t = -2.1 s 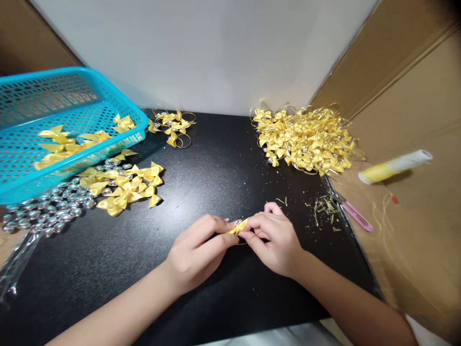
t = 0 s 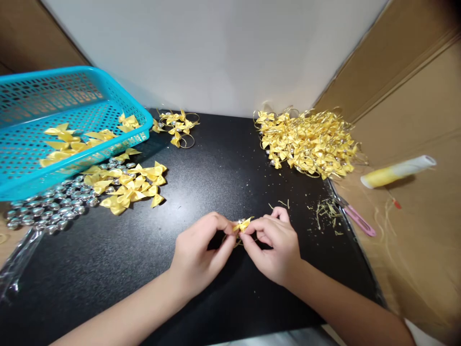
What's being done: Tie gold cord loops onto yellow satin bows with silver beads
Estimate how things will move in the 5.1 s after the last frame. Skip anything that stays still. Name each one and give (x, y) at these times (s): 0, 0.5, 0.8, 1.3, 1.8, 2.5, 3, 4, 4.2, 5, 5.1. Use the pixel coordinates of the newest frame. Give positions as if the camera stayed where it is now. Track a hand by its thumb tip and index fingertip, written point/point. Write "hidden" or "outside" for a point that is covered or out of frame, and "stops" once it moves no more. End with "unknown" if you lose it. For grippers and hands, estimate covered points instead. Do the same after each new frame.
gold cord: (238, 243) (243, 245) (243, 245) (248, 255) (246, 257) (246, 259) (247, 257) (243, 257) stops
left hand: (231, 232)/(232, 240) (233, 232)/(234, 238) (236, 228)/(234, 230) (234, 231)/(238, 233) (233, 233)/(238, 237) (233, 231)/(237, 236) (230, 230)/(235, 234) (234, 235)/(245, 235) (234, 233)/(246, 233) (235, 230)/(247, 226) (236, 229)/(246, 227)
right hand: (246, 230)/(249, 237) (248, 225)/(249, 235) (245, 226)/(243, 236) (246, 229)/(247, 232) (241, 234)/(248, 230) (248, 226)/(248, 232) (244, 228)/(248, 237) (244, 231)/(252, 236) (243, 235)/(246, 236) (250, 229)/(237, 238) (246, 230)/(238, 236)

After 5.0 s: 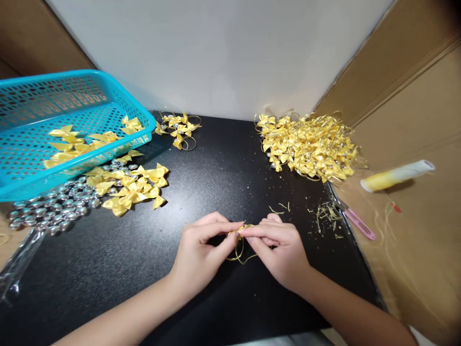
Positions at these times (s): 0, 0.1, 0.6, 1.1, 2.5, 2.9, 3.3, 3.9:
left hand: (235, 232)/(248, 229) (237, 232)/(247, 230) (240, 230)/(247, 230) (237, 233)/(248, 230) (241, 232)/(248, 232) (242, 233)/(247, 230) (242, 235)/(247, 240) (240, 234)/(246, 237)
right hand: (250, 231)/(238, 240) (247, 233)/(239, 239) (244, 225)/(247, 232) (244, 228)/(246, 236) (243, 229)/(246, 234) (244, 233)/(240, 238) (242, 236)/(245, 241) (247, 227)/(250, 232)

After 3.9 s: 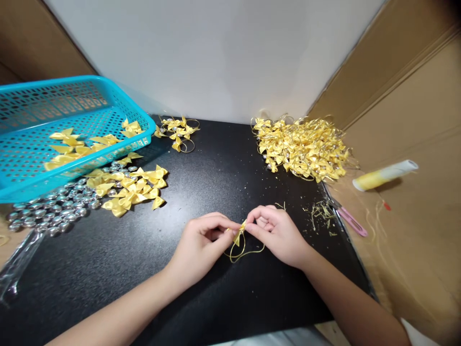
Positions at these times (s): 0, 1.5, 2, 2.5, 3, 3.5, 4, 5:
yellow satin bow with silver bead: (239, 234) (226, 209) (226, 210) (226, 212) (234, 222) (218, 209) (229, 220) (240, 230)
gold cord: (243, 254) (318, 209) (319, 203) (320, 206) (306, 213) (297, 200) (256, 235) (250, 219)
left hand: (238, 232)/(243, 235) (225, 210)/(220, 209) (225, 212)/(220, 211) (226, 214)/(221, 216) (221, 241)/(225, 244) (217, 207)/(202, 206) (229, 219)/(231, 216) (242, 231)/(239, 237)
right hand: (244, 225)/(247, 230) outside unknown

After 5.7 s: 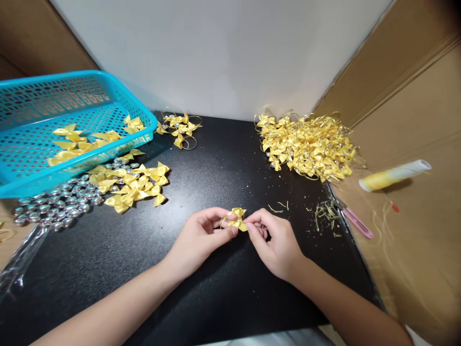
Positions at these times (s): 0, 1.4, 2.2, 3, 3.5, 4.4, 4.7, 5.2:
gold cord: (254, 225) (255, 225) (254, 227) (253, 227) (253, 227) (245, 226) stops
left hand: (241, 232)/(236, 222) (242, 230)/(236, 223) (236, 224)/(235, 228) (241, 224)/(237, 232) (239, 221)/(239, 230) (244, 228)/(238, 237) (241, 226)/(238, 235) (242, 229)/(239, 240)

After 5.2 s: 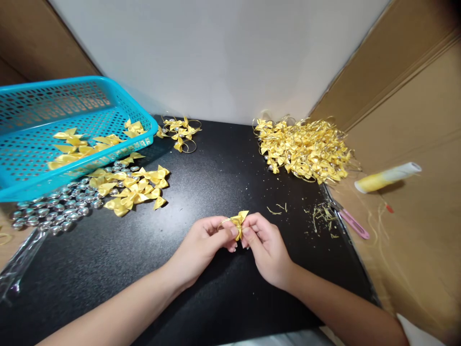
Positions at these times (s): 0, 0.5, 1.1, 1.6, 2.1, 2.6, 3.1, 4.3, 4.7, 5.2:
yellow satin bow with silver bead: (239, 223) (233, 215) (233, 215) (233, 215) (235, 218) (238, 223) (235, 219) (240, 236) (244, 239) (242, 240)
gold cord: (243, 230) (244, 237) (246, 238) (245, 239) (248, 235) (252, 225) (296, 206) (248, 234) (250, 240) (250, 238)
left hand: (242, 231)/(239, 242) (236, 222)/(230, 231) (237, 224)/(228, 221) (236, 222)/(228, 219) (236, 227)/(224, 225) (236, 232)/(224, 229) (236, 225)/(227, 224) (243, 234)/(239, 232) (247, 240)/(253, 234) (245, 237)/(248, 238)
right hand: (245, 227)/(243, 237) (243, 225)/(240, 230) (244, 222)/(241, 232) (242, 224)/(240, 234) (248, 224)/(245, 226) (251, 223)/(246, 230) (382, 192)/(385, 195) (239, 237)/(245, 234) (242, 245)/(248, 247) (239, 242)/(247, 242)

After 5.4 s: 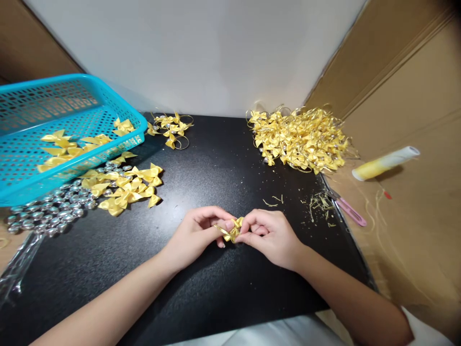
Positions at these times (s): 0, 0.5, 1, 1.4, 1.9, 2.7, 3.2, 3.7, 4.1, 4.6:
yellow satin bow with silver bead: (235, 230) (234, 232) (230, 222) (221, 213) (219, 211) (229, 215) (230, 219) (230, 220) (229, 219) (224, 210)
gold cord: (243, 231) (244, 229) (243, 230) (290, 198) (300, 191) (312, 204) (313, 200) (300, 199) (301, 203) (300, 198)
left hand: (237, 226)/(238, 228) (239, 229)/(238, 230) (232, 217)/(230, 219) (225, 207)/(219, 204) (220, 207)/(215, 206) (230, 218)/(230, 209) (231, 224)/(233, 213) (229, 217)/(233, 213) (231, 213)/(234, 213) (224, 206)/(222, 209)
right hand: (233, 237)/(243, 238) (235, 233)/(241, 233) (240, 238)/(246, 230) (360, 178)/(374, 173) (407, 162)/(443, 159) outside/(455, 171) outside (395, 169)/(401, 172) (405, 169)/(414, 175) (421, 159)/(433, 170)

